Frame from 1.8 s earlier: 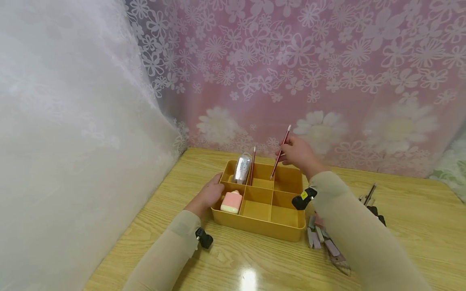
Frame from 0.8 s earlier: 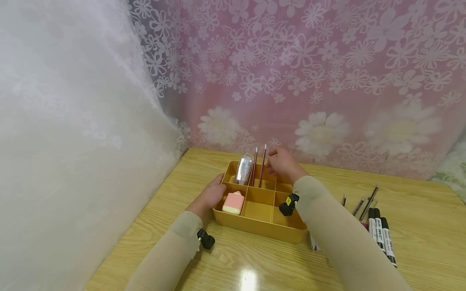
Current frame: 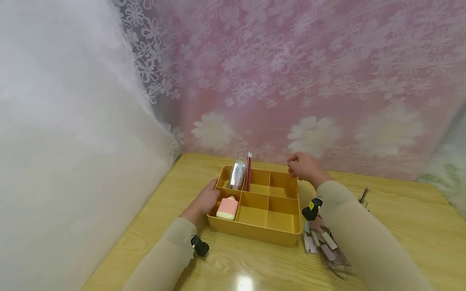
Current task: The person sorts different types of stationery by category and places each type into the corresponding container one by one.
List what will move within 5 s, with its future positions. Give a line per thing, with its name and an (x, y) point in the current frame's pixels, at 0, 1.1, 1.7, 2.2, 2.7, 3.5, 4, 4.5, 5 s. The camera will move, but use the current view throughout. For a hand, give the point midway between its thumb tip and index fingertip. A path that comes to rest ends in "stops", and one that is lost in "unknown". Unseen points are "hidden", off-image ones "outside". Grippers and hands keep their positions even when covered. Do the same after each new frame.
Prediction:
black pencil: (334, 207) (334, 207) (330, 221) (330, 207) (330, 196) (294, 164) (268, 162) (258, 170) (253, 172)
right hand: (292, 164) (340, 201) (334, 206) unknown

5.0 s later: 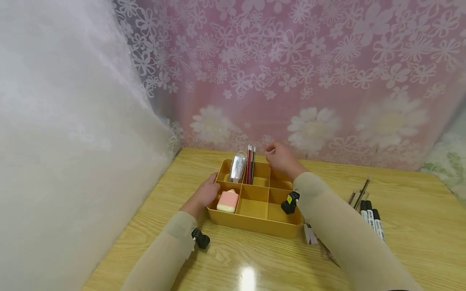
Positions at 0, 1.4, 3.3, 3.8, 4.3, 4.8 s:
black pencil: (352, 198) (352, 198) (340, 193) (323, 173) (298, 157) (275, 154)

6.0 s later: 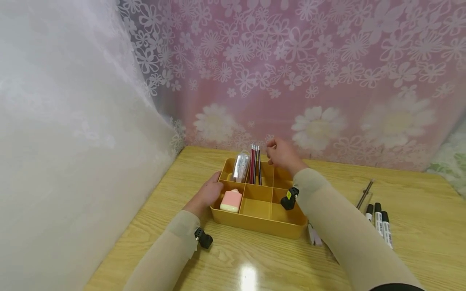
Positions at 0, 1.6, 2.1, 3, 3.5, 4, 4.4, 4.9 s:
black pencil: (365, 195) (365, 195) (364, 199) (363, 204) (362, 192) (345, 174) (322, 161) (292, 150)

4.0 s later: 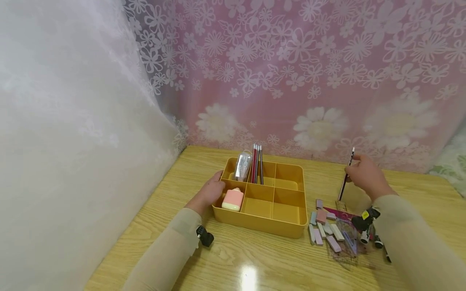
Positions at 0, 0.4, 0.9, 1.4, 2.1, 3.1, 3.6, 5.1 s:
black pencil: (347, 174) (323, 160) (292, 149) (274, 155) (261, 161) (270, 156) stops
right hand: (353, 161) (329, 151) (299, 144) (279, 150) (271, 154) (317, 152) (359, 171) unknown

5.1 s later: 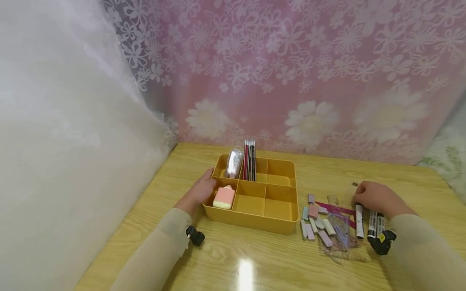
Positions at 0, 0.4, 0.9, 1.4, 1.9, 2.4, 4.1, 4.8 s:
black-capped white marker: hidden (358, 216) (331, 188) (291, 174) (252, 182) (242, 191) (258, 196) (258, 196)

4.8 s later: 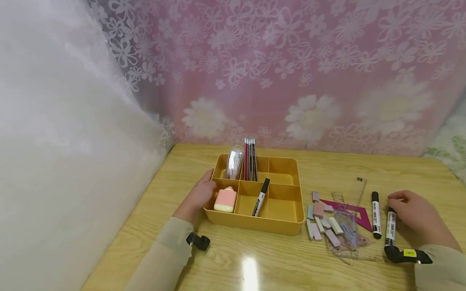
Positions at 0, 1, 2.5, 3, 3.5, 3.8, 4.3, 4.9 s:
black-capped white marker: (391, 225) (298, 190) (262, 201) (263, 201) (264, 196) stops
right hand: (393, 198) (318, 161) (263, 174) (262, 175) (297, 178) (334, 182) (383, 192) (384, 194)

